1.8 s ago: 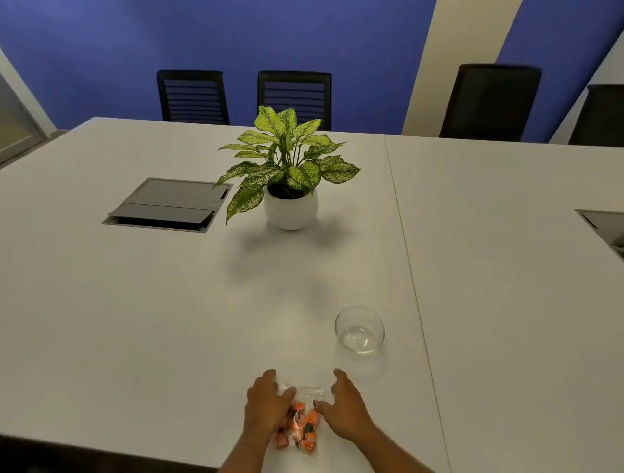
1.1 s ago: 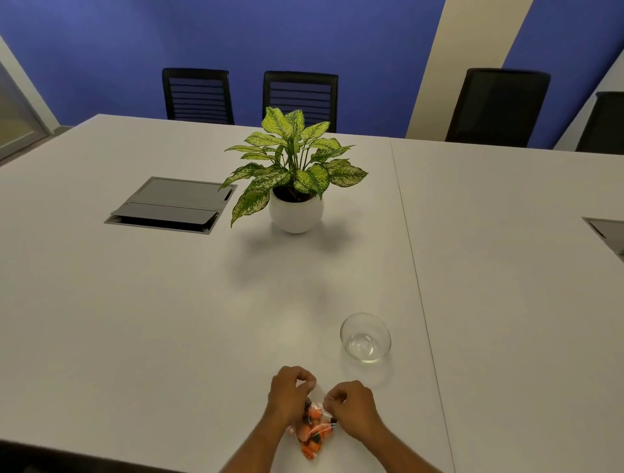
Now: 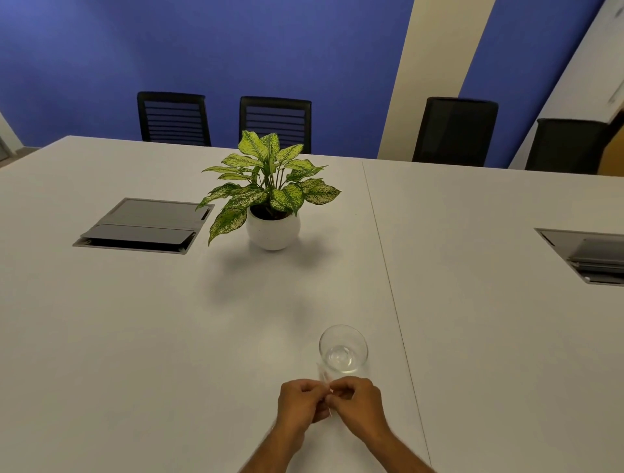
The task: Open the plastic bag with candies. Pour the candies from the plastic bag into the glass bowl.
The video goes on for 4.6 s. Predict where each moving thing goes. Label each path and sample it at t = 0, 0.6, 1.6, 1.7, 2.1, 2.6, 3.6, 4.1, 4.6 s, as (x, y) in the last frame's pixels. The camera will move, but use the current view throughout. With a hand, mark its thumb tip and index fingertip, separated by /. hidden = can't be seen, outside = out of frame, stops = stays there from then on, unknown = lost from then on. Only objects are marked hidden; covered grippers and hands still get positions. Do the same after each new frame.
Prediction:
clear plastic zip bag: (326, 388) (326, 392) (336, 413) (339, 411) (341, 406) (331, 404) (314, 377) (319, 331) (325, 319)
orange and black candies: hidden hidden (335, 423) (339, 414) (339, 409) (331, 410) (313, 380) (313, 334) (321, 328)
left hand: (325, 387)/(331, 390) (332, 391)/(334, 399) (332, 398)/(327, 405) (334, 400)/(324, 407) (330, 395)/(320, 407) (300, 375)/(312, 410) (289, 350)/(315, 359) (300, 312)/(318, 317) (310, 303)/(323, 304)
right hand: (327, 400)/(327, 389) (327, 409)/(330, 400) (344, 395)/(339, 403) (350, 393)/(347, 401) (351, 382)/(350, 371) (338, 400)/(337, 399) (380, 355)/(379, 342) (376, 339)/(386, 325) (372, 347)/(382, 336)

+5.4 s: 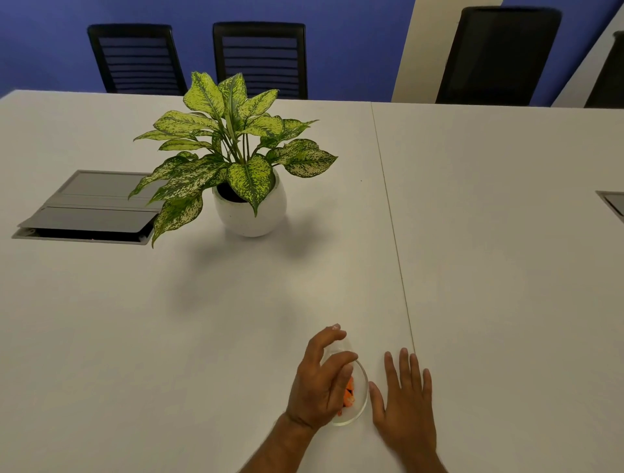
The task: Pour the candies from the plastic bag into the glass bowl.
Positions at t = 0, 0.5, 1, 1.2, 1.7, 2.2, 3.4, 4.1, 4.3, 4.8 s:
clear plastic zip bag: (338, 353) (329, 360) (351, 393) (343, 402) (344, 437) (353, 446) (354, 455) (343, 472) (337, 469) outside
left hand: (345, 357)/(352, 351) (290, 330)/(312, 322) (309, 365)/(338, 360) (304, 377)/(333, 380) (316, 413)/(298, 414) (328, 436)/(325, 397) (332, 450)/(322, 409) (306, 403)/(311, 410) (301, 397)/(306, 407) (274, 428)/(272, 426)
right hand: (372, 387)/(389, 358) (379, 386)/(395, 351) (349, 412)/(359, 365) (358, 408)/(355, 398) (370, 424)/(391, 404) (377, 467)/(374, 414) (392, 403)/(387, 402) (379, 419)/(377, 422) (371, 415)/(369, 419) outside

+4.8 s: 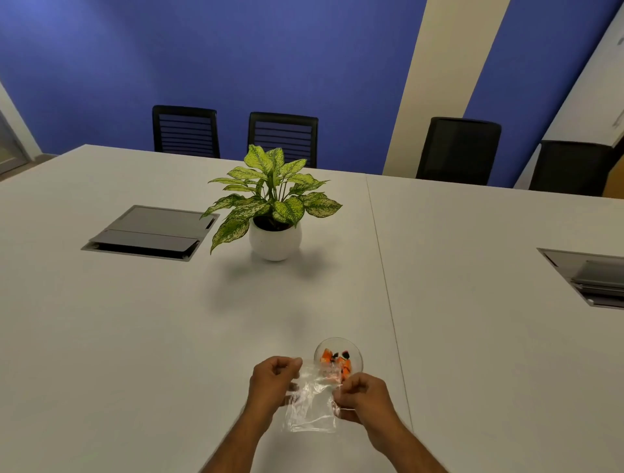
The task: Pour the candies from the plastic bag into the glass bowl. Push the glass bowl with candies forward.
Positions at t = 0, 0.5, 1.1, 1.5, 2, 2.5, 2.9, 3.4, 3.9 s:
clear plastic zip bag: (313, 397) (282, 418) (277, 417) (277, 417) (277, 417) hidden hidden hidden hidden
orange and black candies: (335, 364) (335, 364) (335, 364) (335, 364) (336, 363) (345, 322) (352, 262) (350, 249) (350, 252)
small glass bowl: (338, 361) (338, 361) (338, 361) (338, 361) (339, 361) (347, 321) (355, 259) (352, 247) (352, 250)
left hand: (299, 365)/(297, 367) (263, 411)/(256, 400) (268, 406)/(255, 399) (300, 352)/(297, 351) (317, 338)/(328, 346) (326, 298)/(338, 309) (333, 244)/(346, 250) (334, 231)/(349, 242) (335, 234)/(349, 245)
right hand: (334, 404)/(342, 393) (302, 429)/(302, 414) (293, 425)/(297, 414) (362, 347)/(361, 348) (362, 342)/(348, 354) (369, 306)/(361, 314) (374, 246)/(369, 253) (368, 235)/(363, 244) (367, 237)/(362, 247)

